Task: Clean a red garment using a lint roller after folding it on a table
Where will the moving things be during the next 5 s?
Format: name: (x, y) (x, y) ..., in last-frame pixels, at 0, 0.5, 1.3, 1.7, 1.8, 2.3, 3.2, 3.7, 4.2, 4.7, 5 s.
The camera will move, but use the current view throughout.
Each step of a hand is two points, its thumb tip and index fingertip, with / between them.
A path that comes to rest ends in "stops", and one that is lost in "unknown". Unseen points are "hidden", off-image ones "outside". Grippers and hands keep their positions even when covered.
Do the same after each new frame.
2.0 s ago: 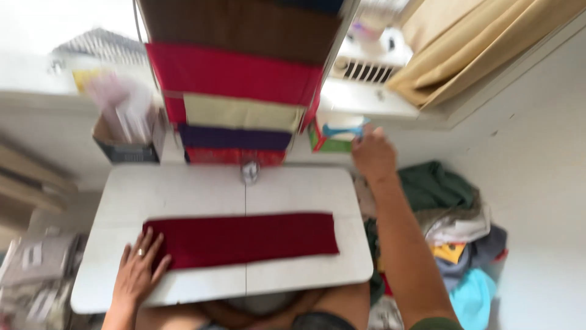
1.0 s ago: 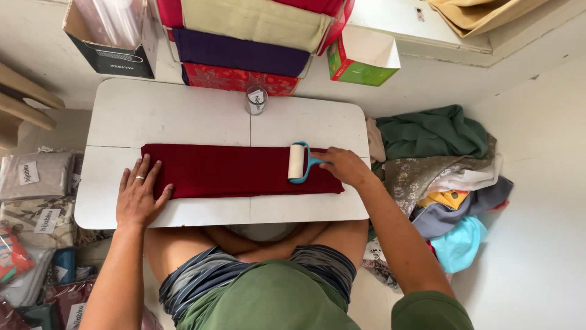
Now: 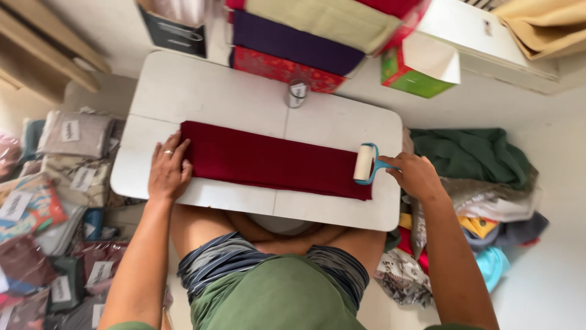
blue lint roller: (368, 164) (266, 148) (185, 133) (192, 137) (212, 150) (191, 159) (350, 177) (374, 184) (367, 153) (364, 166) (361, 182)
left hand: (188, 161)/(189, 139) (183, 160)/(181, 139) (171, 159)/(173, 135) (160, 157)/(161, 134) (159, 156)/(158, 134) (170, 152)/(177, 136) (191, 162)/(193, 146) (211, 156)/(211, 138) (227, 158)/(215, 131) stops
right hand: (387, 170)/(377, 159) (281, 152)/(274, 142) (205, 133)/(195, 125) (214, 140)/(202, 131) (228, 149)/(217, 143) (208, 162)/(194, 153) (372, 188)/(363, 174) (392, 193)/(387, 177) (368, 169)/(374, 160) (367, 179)/(372, 171) (363, 193)/(368, 186)

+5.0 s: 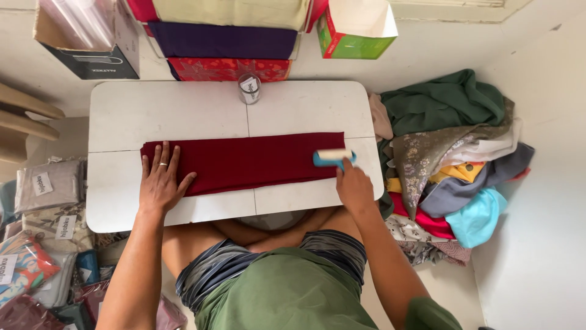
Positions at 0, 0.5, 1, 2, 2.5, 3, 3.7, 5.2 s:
blue lint roller: (335, 159) (304, 146) (303, 169) (260, 131) (259, 157) (235, 172) (232, 183) (169, 165)
left hand: (196, 171)/(177, 147) (185, 179)/(169, 154) (185, 179)/(169, 154) (186, 181)/(170, 155) (186, 180)/(170, 155) (178, 190)/(162, 161) (176, 191)/(160, 160) (117, 177)/(113, 159)
right hand: (339, 170)/(344, 161) (307, 161)/(312, 150) (306, 181)/(312, 170) (264, 154)/(271, 136) (261, 176)/(270, 160) (237, 187)/(245, 169) (243, 200)/(243, 180) (191, 166)/(177, 160)

